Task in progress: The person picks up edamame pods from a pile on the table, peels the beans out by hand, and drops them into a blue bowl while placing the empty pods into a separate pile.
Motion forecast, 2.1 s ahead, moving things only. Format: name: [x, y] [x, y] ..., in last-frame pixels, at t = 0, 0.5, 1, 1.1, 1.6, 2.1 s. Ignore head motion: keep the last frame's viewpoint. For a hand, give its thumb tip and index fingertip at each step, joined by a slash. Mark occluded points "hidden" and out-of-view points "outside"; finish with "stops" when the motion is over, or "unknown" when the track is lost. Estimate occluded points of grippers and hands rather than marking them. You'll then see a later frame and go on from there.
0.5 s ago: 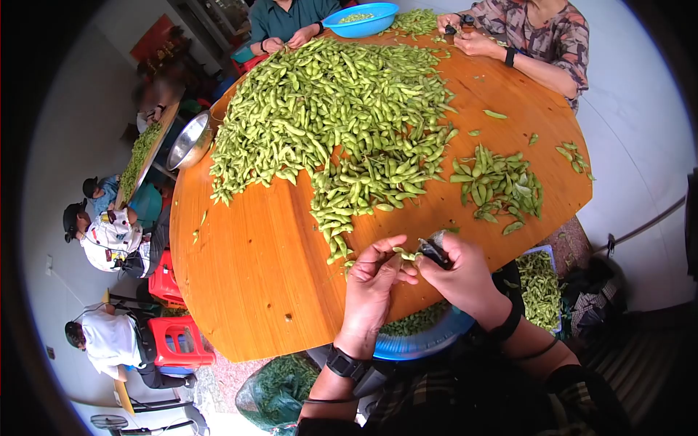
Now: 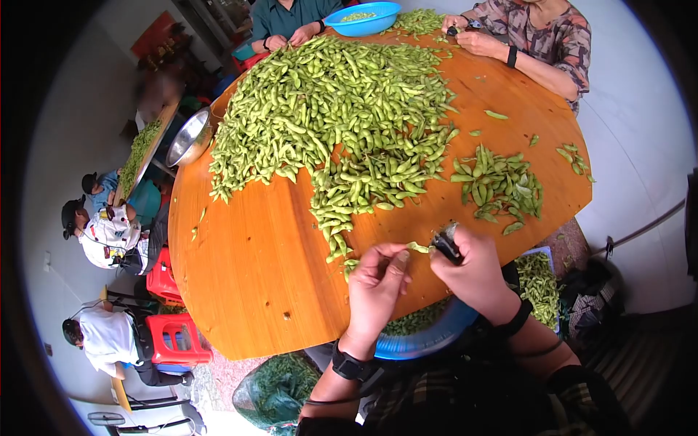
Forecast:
small dark cutter with metal tip and teal handle: [447, 246] [466, 235] [492, 228] [465, 250] [430, 275] [430, 275]
green edamame pod: [418, 249] [438, 242] hidden hidden hidden hidden
green edamame pod: [347, 271] [347, 271] [347, 273] [349, 273] [410, 279] [413, 277]
left hand: [398, 253]/[399, 238] [418, 283]/[422, 281] [348, 278]/[340, 275] [356, 279]/[346, 275] [407, 287]/[406, 263] [411, 286]/[406, 268]
right hand: [433, 255]/[448, 256] [451, 244]/[462, 247] [487, 242]/[478, 230] [462, 267]/[452, 258] [429, 289]/[432, 299] [430, 285]/[425, 281]

